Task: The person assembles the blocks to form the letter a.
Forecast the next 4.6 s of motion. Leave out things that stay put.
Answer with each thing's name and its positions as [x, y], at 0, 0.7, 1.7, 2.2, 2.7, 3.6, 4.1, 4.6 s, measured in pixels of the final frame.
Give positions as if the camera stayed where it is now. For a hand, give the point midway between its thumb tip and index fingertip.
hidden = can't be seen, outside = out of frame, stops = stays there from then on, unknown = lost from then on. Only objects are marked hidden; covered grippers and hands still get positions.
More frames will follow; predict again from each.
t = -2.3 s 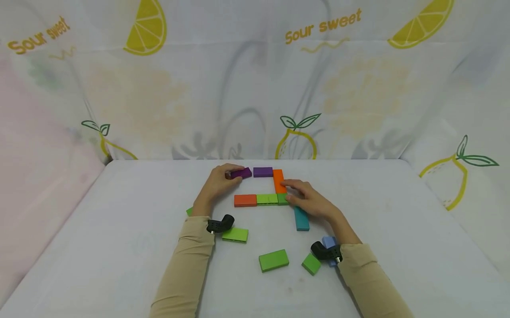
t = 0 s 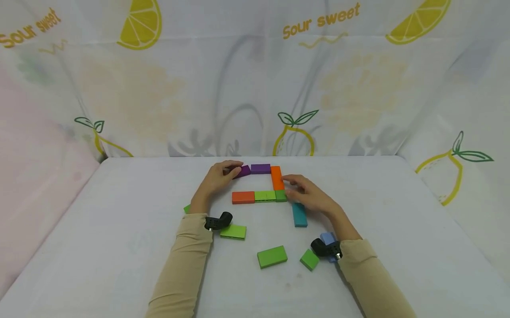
green rectangular block: [187, 208] [187, 208] [187, 208] [187, 208] [187, 208] [187, 208] [192, 216] [193, 218]
left hand: [237, 167] [237, 163] [235, 158] [245, 160] [242, 175] [205, 201] [195, 213] [197, 216]
right hand: [280, 185] [299, 205] [297, 218] [297, 217] [295, 216] [289, 216] stops

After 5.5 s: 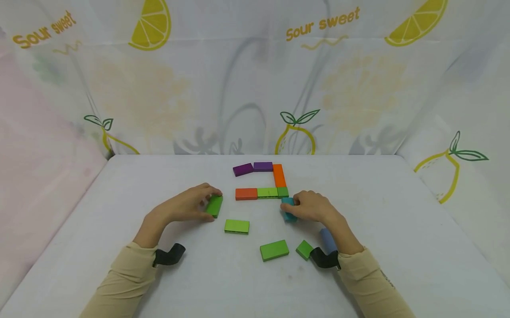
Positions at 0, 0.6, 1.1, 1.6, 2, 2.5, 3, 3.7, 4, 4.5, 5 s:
green rectangular block: [214, 206] [220, 206] [222, 206] [223, 207] [223, 207] [224, 207] stops
left hand: [213, 208] [219, 209] [221, 210] [222, 209] stops
right hand: [287, 212] [286, 210] [285, 210] [284, 210] [283, 210] [283, 210] [283, 210] [283, 209] [283, 208] [281, 202] [249, 217]

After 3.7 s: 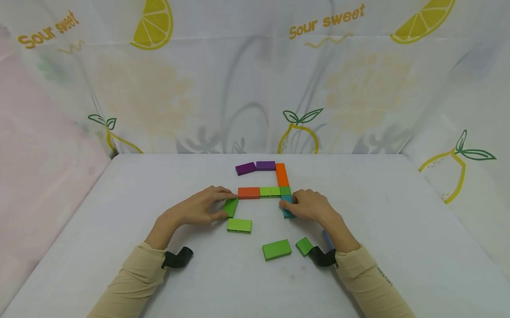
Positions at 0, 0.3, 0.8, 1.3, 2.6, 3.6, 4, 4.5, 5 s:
right hand: [286, 208] [285, 207] [284, 201] [252, 217] [243, 231] stops

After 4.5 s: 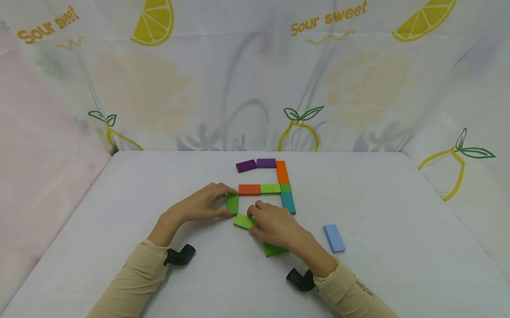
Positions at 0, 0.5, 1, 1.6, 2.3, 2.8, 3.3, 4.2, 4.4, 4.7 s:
green rectangular block: [275, 250] [275, 250] [275, 250] [276, 246] [276, 239] [274, 233] [272, 228] stops
left hand: [230, 206] [230, 205] [233, 206] [243, 228] stops
right hand: [245, 226] [245, 226] [258, 229] [272, 250] [271, 243] [267, 237] [267, 231] stops

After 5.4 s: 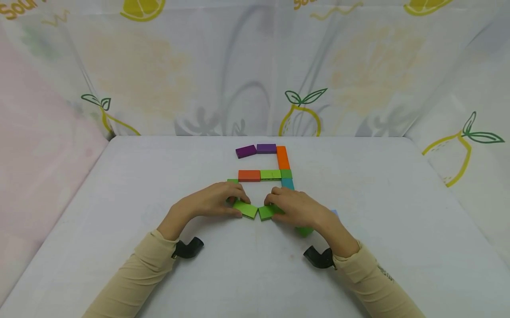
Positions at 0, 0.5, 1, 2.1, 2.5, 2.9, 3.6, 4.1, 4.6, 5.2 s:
small green square block: [304, 231] [304, 231] [304, 231] [304, 231] [304, 228] [304, 230] [302, 226] [298, 215] [295, 209] [293, 206]
left hand: [240, 213] [241, 213] [241, 213] [252, 209] [264, 214] [264, 213] [262, 215] stops
right hand: [265, 215] [265, 215] [265, 215] [281, 209] [295, 226] [303, 232] [302, 230] [296, 220] [294, 213] [291, 211]

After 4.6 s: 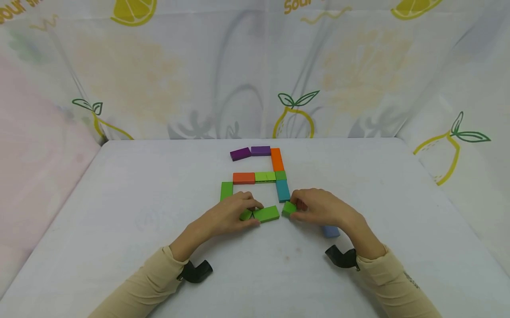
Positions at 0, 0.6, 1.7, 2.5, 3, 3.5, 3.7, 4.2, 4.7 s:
left hand: [256, 218] [256, 219] [253, 222] [254, 222] [254, 222] [253, 222] [254, 222] [254, 222] [246, 219]

